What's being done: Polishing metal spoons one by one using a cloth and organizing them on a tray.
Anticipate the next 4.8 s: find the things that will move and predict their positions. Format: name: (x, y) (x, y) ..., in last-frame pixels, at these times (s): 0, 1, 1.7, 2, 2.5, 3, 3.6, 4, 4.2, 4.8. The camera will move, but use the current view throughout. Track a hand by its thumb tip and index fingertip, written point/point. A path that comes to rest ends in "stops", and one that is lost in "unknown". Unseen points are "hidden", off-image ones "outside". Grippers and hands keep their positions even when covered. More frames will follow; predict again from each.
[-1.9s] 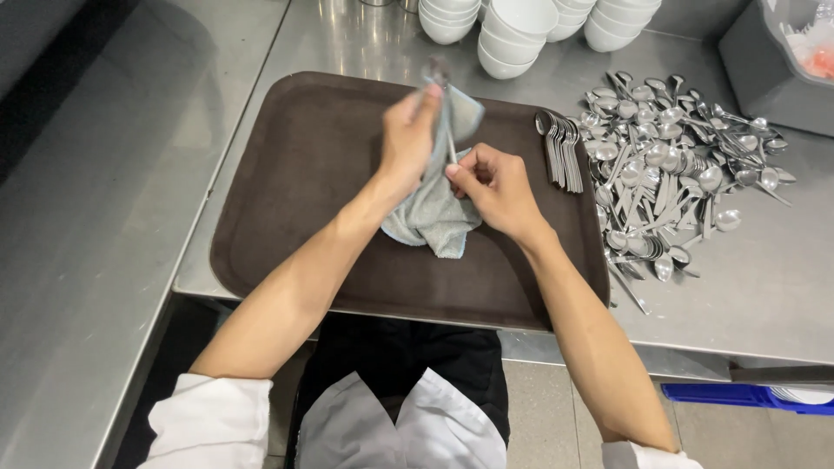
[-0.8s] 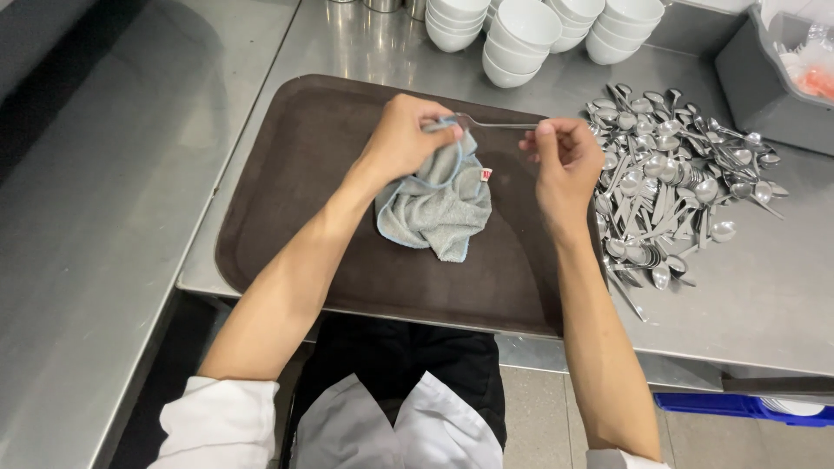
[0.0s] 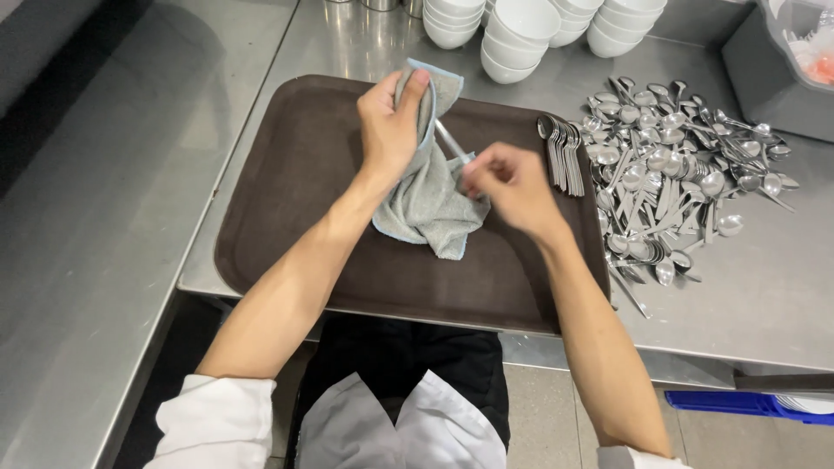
grey cloth with blue trim: (427, 189) (428, 192) (435, 205) (435, 190) (431, 199) (429, 205) (438, 203) (432, 195) stops
metal spoon: (444, 135) (450, 132) (497, 137) (491, 117) (452, 141) (439, 153) (455, 106) (458, 137) (462, 142) (548, 140)
left hand: (422, 71)/(417, 105) (446, 91)/(443, 85) (479, 157)/(469, 156) (465, 118)/(467, 108) (431, 81)/(423, 116) (403, 88)/(434, 105) (472, 101)/(481, 120) (447, 100)/(455, 101) (458, 109)/(450, 124) (446, 114)/(425, 128)
right hand: (468, 169)/(467, 176) (456, 188)/(460, 191) (542, 116)/(538, 120) (540, 115)/(537, 119) (467, 169)/(465, 177) (444, 182)/(445, 168) (454, 166)/(465, 155) (470, 166)/(469, 165) (475, 171)/(475, 175) (557, 174)/(553, 172)

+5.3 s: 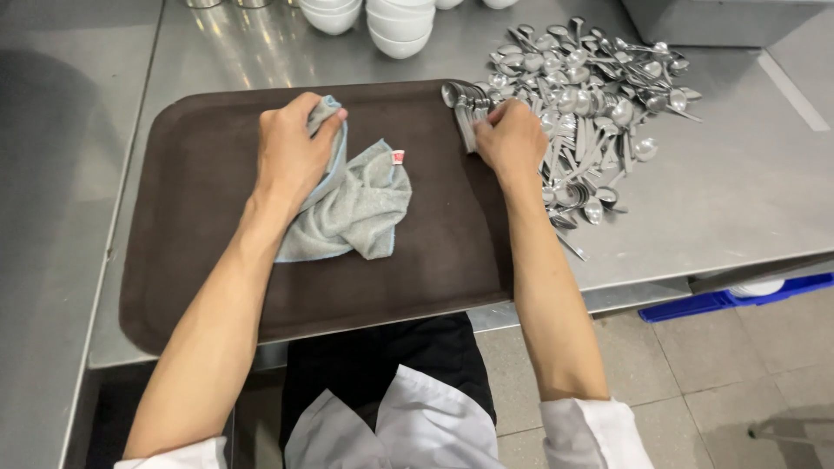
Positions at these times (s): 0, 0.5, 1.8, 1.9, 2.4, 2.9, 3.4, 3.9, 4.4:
grey cloth with blue trim: (349, 198) (343, 204) (357, 204) (354, 203) (360, 207) (360, 210) (343, 194) (365, 206) (344, 197)
metal spoon: hidden hidden (422, 115) (422, 114) (414, 115) (405, 127) (359, 114) (360, 82) (334, 125)
left hand: (338, 114)/(331, 113) (322, 108)/(320, 134) (388, 130)/(394, 126) (377, 131)/(390, 129) (386, 147)/(390, 139) (398, 154)/(401, 159) (310, 77)/(329, 98) (376, 109)/(388, 127) (315, 86)/(338, 87)
right hand: (481, 126)/(491, 124) (529, 135)/(530, 132) (405, 120)/(410, 124) (406, 118)/(413, 121) (436, 96)/(426, 92) (425, 102)/(413, 111) (398, 140)/(390, 140) (378, 144)/(393, 134) (354, 176)/(361, 146)

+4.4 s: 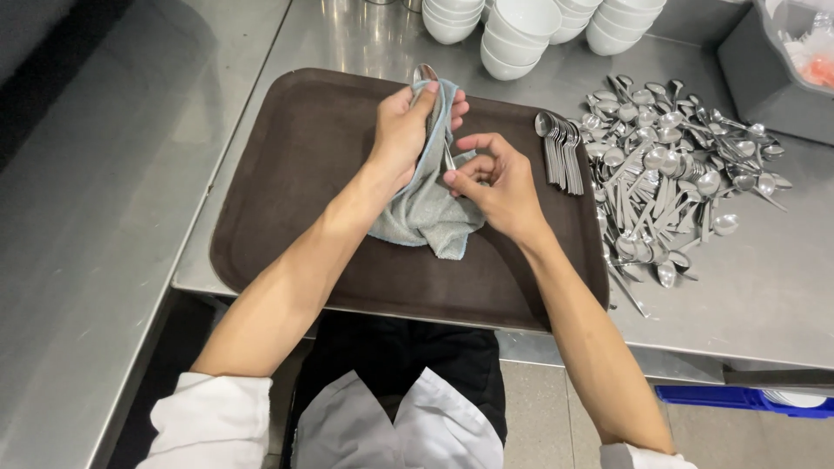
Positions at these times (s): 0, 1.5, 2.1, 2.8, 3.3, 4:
grey cloth with blue trim: (426, 193) (432, 195) (443, 208) (424, 189) (429, 194) (427, 197)
metal spoon: (439, 124) (436, 117) (486, 83) (447, 119) (491, 132) (489, 135)
left hand: (433, 85)/(451, 91) (427, 83)/(446, 94) (495, 157)/(494, 143) (445, 81)/(450, 88) (457, 135)/(461, 120) (443, 140)/(453, 116)
right hand: (445, 175)/(459, 149) (441, 172)/(444, 149) (488, 147)/(488, 134) (455, 173)/(457, 149) (524, 145)/(514, 140) (527, 135)/(513, 137)

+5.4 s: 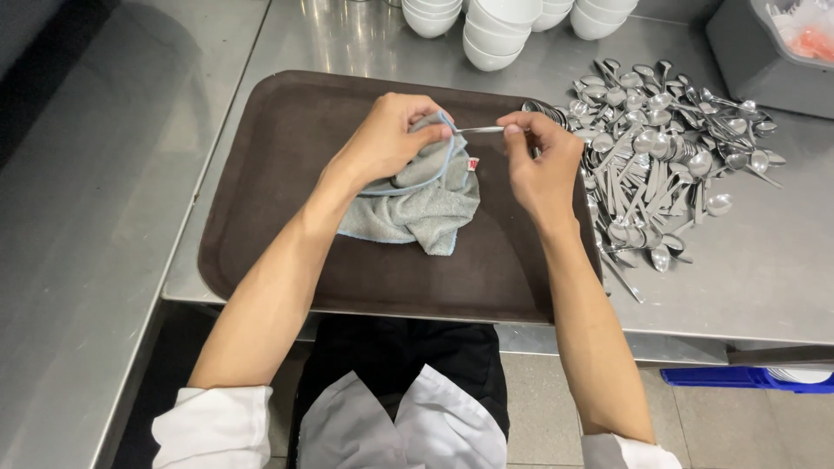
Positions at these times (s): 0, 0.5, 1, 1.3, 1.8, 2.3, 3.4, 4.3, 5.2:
metal spoon: (474, 130) (462, 129) (536, 130) (535, 129) (533, 134) hidden hidden hidden hidden
metal spoon: hidden hidden hidden hidden hidden hidden (515, 119) (492, 123) (498, 120)
left hand: (450, 130)/(452, 135) (427, 102)/(418, 103) (430, 125)/(420, 129) (431, 132)/(429, 127) (430, 131)/(428, 127) (432, 135)/(426, 135) (438, 84)/(456, 101) (468, 132)/(466, 123) (471, 135)/(477, 116)
right hand: (514, 127)/(497, 125) (482, 152)/(482, 152) (539, 158)/(538, 160) (536, 156)/(539, 156) (541, 148)/(548, 155) (597, 175)/(597, 171) (567, 101)/(574, 119) (547, 98)/(553, 106) (530, 108)/(527, 98)

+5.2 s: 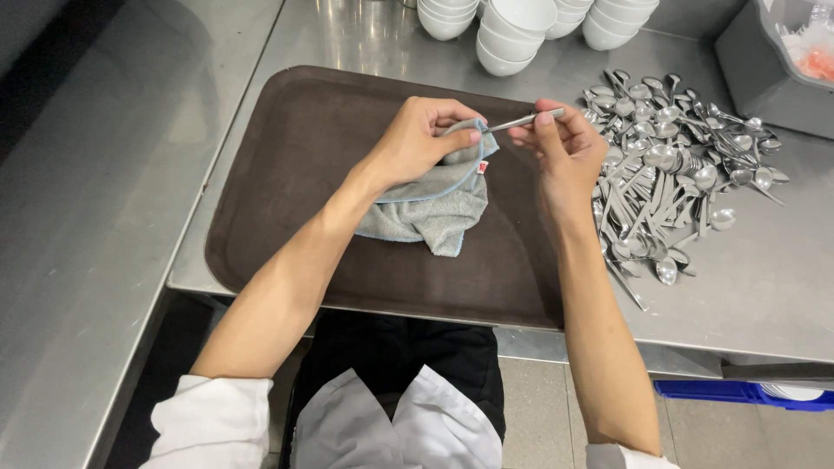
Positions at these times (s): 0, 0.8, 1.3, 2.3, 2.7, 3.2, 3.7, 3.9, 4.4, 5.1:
grey cloth with blue trim: (437, 195) (432, 205) (427, 186) (420, 187) (433, 203) (433, 211) (430, 184) (419, 184) (434, 198) (424, 192)
metal spoon: (511, 124) (493, 138) (484, 108) (442, 126) (501, 125) (491, 146) (474, 108) (438, 143) (482, 86) (475, 115)
left hand: (484, 138)/(490, 119) (491, 158)/(497, 144) (441, 79)/(444, 71) (437, 78)/(434, 69) (464, 159)/(465, 138) (477, 182)/(487, 161) (441, 74)/(440, 63) (417, 61)/(421, 50) (491, 131)/(490, 107) (438, 104)/(438, 91)
right hand: (543, 114)/(540, 103) (503, 130)/(508, 120) (518, 125)/(518, 132) (452, 174)/(457, 183) (553, 110)/(548, 112) (521, 120)/(519, 120) (516, 126)/(513, 128) (446, 183)/(452, 190) (463, 158)/(469, 164) (515, 130)/(510, 134)

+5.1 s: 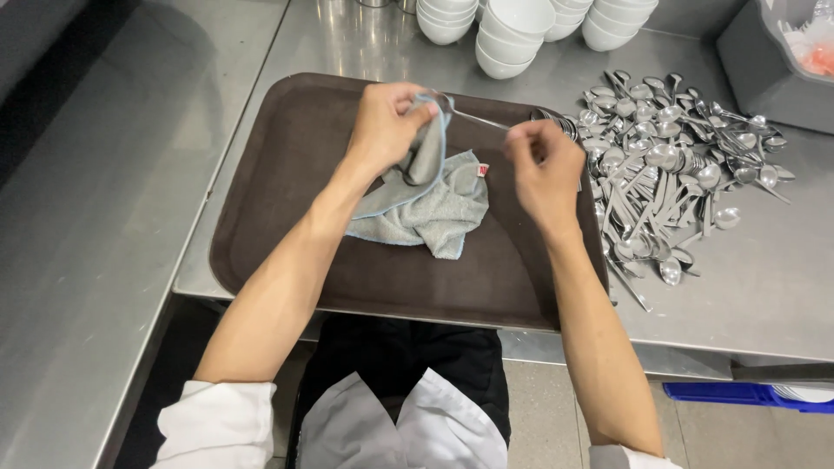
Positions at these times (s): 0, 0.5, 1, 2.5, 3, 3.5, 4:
grey cloth with blue trim: (425, 195) (434, 205) (421, 190) (436, 196) (433, 195) (440, 200) (442, 198)
metal spoon: (474, 119) (496, 137) (440, 150) (460, 139) (491, 117) (542, 135) (542, 139)
left hand: (437, 108)/(437, 95) (471, 154)/(478, 143) (420, 69)/(426, 61) (454, 114)/(461, 98) (432, 109)/(429, 107) (449, 127)/(445, 128) (453, 128)/(450, 127)
right hand: (514, 133)/(509, 137) (538, 115)/(529, 121) (446, 180)/(449, 188) (476, 157)/(473, 154) (505, 145)/(506, 142) (542, 164)/(542, 165) (550, 145)/(556, 152)

